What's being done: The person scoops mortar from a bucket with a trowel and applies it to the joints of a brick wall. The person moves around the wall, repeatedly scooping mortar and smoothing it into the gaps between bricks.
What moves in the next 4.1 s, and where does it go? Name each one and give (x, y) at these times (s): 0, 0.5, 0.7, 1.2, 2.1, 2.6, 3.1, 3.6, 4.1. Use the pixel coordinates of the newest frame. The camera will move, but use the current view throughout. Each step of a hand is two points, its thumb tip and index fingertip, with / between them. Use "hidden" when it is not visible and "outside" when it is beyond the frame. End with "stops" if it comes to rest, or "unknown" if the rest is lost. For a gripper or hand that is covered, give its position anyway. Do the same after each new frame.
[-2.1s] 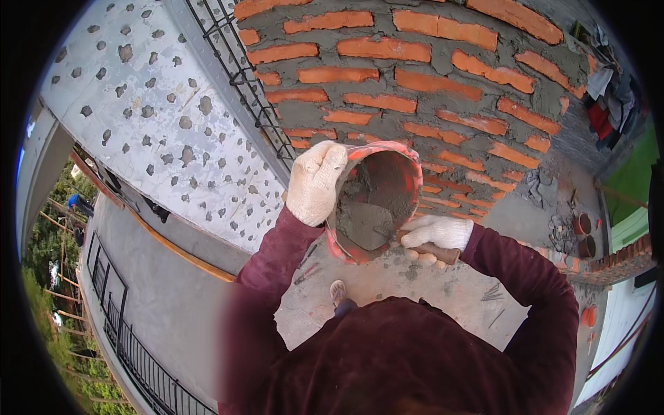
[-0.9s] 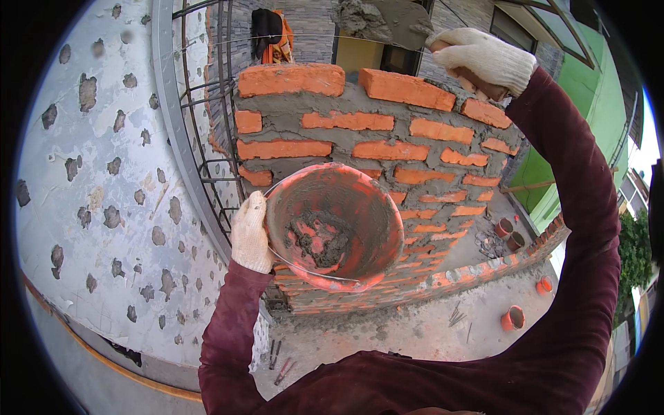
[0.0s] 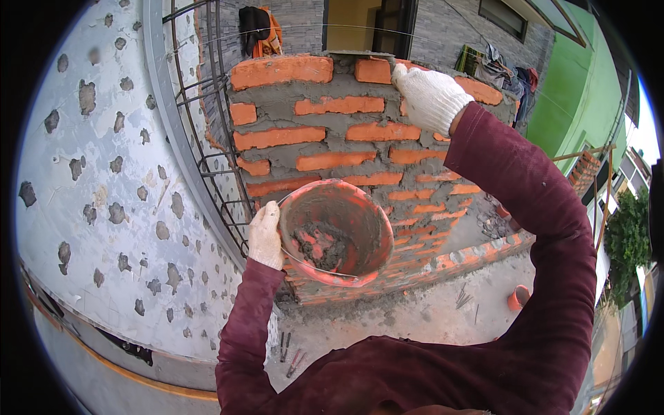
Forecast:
mortar-stained red bucket: (335, 233) (320, 241) (344, 248) (392, 251) (440, 249) (438, 256) (320, 310) (319, 286) (341, 270)
steel trowel with wooden handle: (376, 56) (460, 127) (362, 218) (393, 228) (429, 233) (419, 281) (438, 252) (421, 104) (388, 98)
left hand: (269, 205)/(285, 205) (253, 206)/(268, 207) (286, 203)/(299, 209) (348, 207)/(349, 211) (429, 209)/(411, 209) (408, 247)/(399, 253) (259, 345)/(273, 339) (256, 303)/(272, 307) (282, 265)/(294, 272)
right hand: (415, 98)/(410, 80) (481, 187)/(471, 148) (409, 242)/(396, 219) (432, 238)/(417, 219) (459, 244)/(452, 237) (454, 280)/(441, 277) (490, 222)/(458, 226) (464, 137)/(444, 127) (419, 136)/(422, 124)

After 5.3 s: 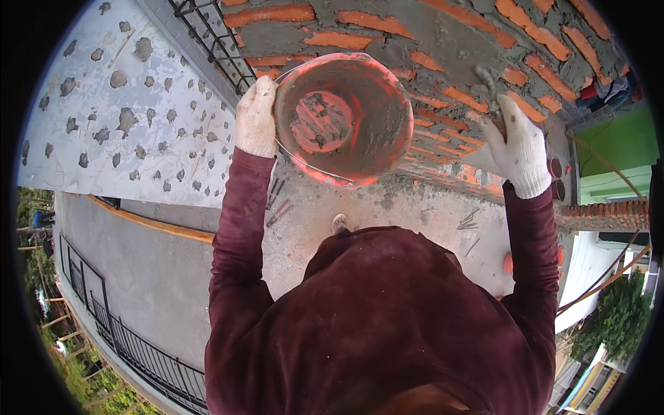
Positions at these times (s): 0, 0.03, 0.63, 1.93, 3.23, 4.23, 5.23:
mortar-stained red bucket: (342, 120) (347, 122) (459, 180) (332, 197) (436, 207) (477, 210) (508, 185)
steel trowel with wooden handle: (469, 60) (439, 77) (466, 177) (569, 54) (564, 182) (512, 80) outside
left hand: (263, 81)/(281, 87) (270, 79)/(288, 86) (436, 123)/(435, 132) (296, 187)/(299, 190) (426, 218)/(423, 223) (481, 207)/(478, 214) (521, 203)/(519, 198)
right hand: (491, 109)/(500, 92) (481, 128)/(488, 111) (489, 201)/(489, 191) (592, 118)/(573, 115) (551, 198)/(553, 199) (527, 89)/(523, 93) (497, 3)/(496, 11)

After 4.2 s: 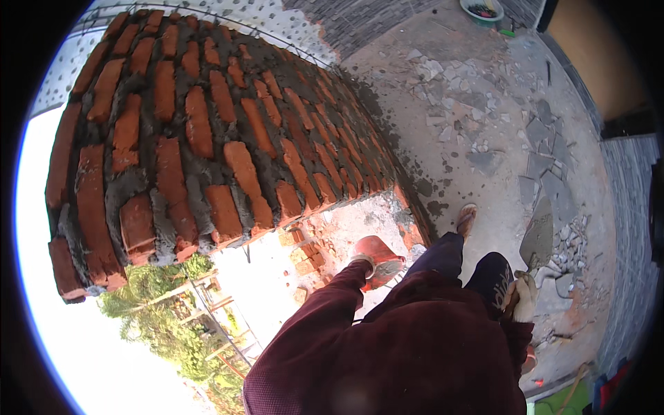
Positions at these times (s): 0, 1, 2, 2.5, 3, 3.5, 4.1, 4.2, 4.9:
mortar-stained red bucket: (378, 260) (416, 291) (408, 255) (424, 249) (414, 253) (412, 260) (395, 281) (392, 282) (410, 283)
steel trowel with wooden handle: (536, 242) (166, 76) (379, 99) (498, 128) (423, 97) (423, 107) (326, 65) (261, 68) (137, 126)
left hand: (380, 264)/(377, 263) (396, 312)/(406, 310) (395, 280)/(404, 277) (408, 269)/(418, 268) (405, 266)/(401, 265) (409, 263)/(414, 267) (385, 295)/(390, 302) (381, 297)/(388, 304) (396, 307)/(407, 304)
right hand: (527, 279)/(522, 274) (195, 89)/(201, 100) (410, 126)/(411, 123) (510, 159)/(518, 155) (446, 109)/(451, 108) (455, 126)/(458, 122) (351, 101)/(350, 105) (297, 89)/(296, 96) (187, 96)/(191, 122)

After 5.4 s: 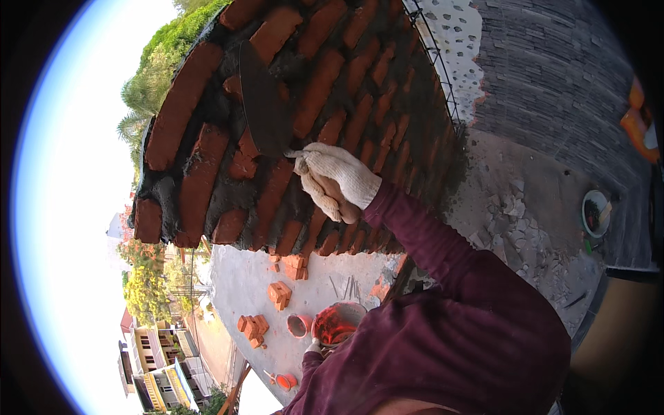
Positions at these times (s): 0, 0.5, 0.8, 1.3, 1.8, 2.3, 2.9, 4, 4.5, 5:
mortar-stained red bucket: (338, 324) (339, 324) (341, 325) (343, 324) (346, 315) (345, 321) (354, 310) (355, 377) (347, 382) outside
steel trowel with wooden handle: (267, 114) (224, 151) (226, 140) (312, 81) (230, 123) (356, 118) (506, 276) hidden hidden (370, 326)
left hand: (318, 336)/(321, 341) (312, 336)/(322, 340) (314, 337)/(324, 341) (317, 335)/(327, 339) (319, 326)/(329, 331) (318, 327)/(328, 333) (331, 315)/(338, 320) (340, 395)/(350, 390) (337, 403)/(345, 396) outside
right hand: (309, 156)/(298, 172) (290, 179)/(288, 192) (292, 172)/(283, 185) (330, 136)/(318, 145) (290, 159)/(283, 172) (360, 156)/(352, 165) (495, 301)/(499, 303) (443, 298)/(448, 299) (397, 307)/(400, 306) (388, 336)/(389, 328)

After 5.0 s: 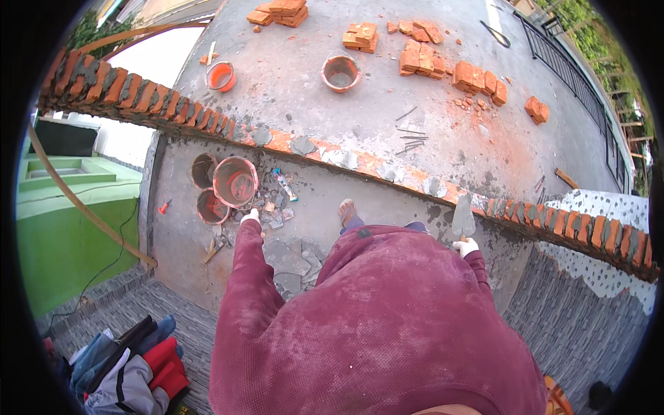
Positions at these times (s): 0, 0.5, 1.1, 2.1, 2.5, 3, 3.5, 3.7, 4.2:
mortar-stained red bucket: (236, 183) (259, 178) stops
steel trowel with wooden handle: (464, 220) (440, 270) (441, 284) (485, 248) (452, 270) (408, 276) (416, 286) (416, 277) (428, 280)
left hand: (270, 204)/(273, 214) (374, 179)/(372, 177) (371, 187)/(368, 186) (382, 171)/(379, 171) (377, 180)/(373, 178) (382, 165)/(381, 163) (371, 163)/(369, 160) (365, 162)/(363, 162) (357, 184)/(352, 181)
right hand: (465, 248)/(470, 245) (424, 280)/(424, 282) (423, 294)/(421, 297) (465, 266)/(470, 268) (434, 284)/(437, 287) (389, 280)/(389, 281) (393, 282)/(391, 284) (394, 276)/(393, 278) (412, 284)/(410, 285)

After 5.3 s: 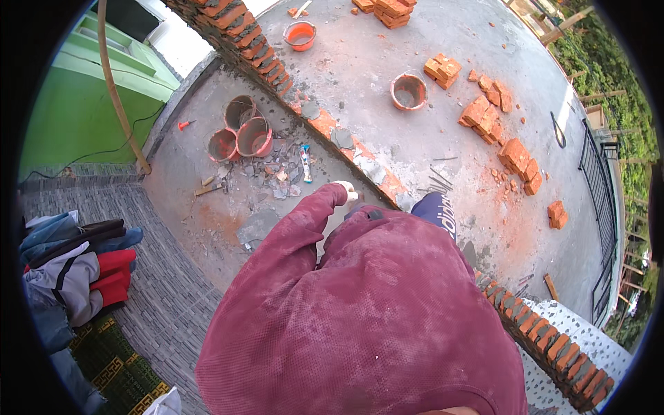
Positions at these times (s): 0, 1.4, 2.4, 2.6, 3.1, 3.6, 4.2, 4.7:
steel trowel with wooden handle: hidden (478, 114) outside outside outside outside outside (252, 33)
left hand: (355, 198)/(350, 195) (339, 136)/(335, 140) (299, 65)/(298, 71) (321, 84)/(321, 91) (350, 17)/(354, 25) outside outside (298, 21)/(298, 28)
right hand: (453, 247)/(455, 247) (482, 134)/(481, 131) (357, 5)/(360, 2) outside outside outside outside (264, 26)/(263, 27)

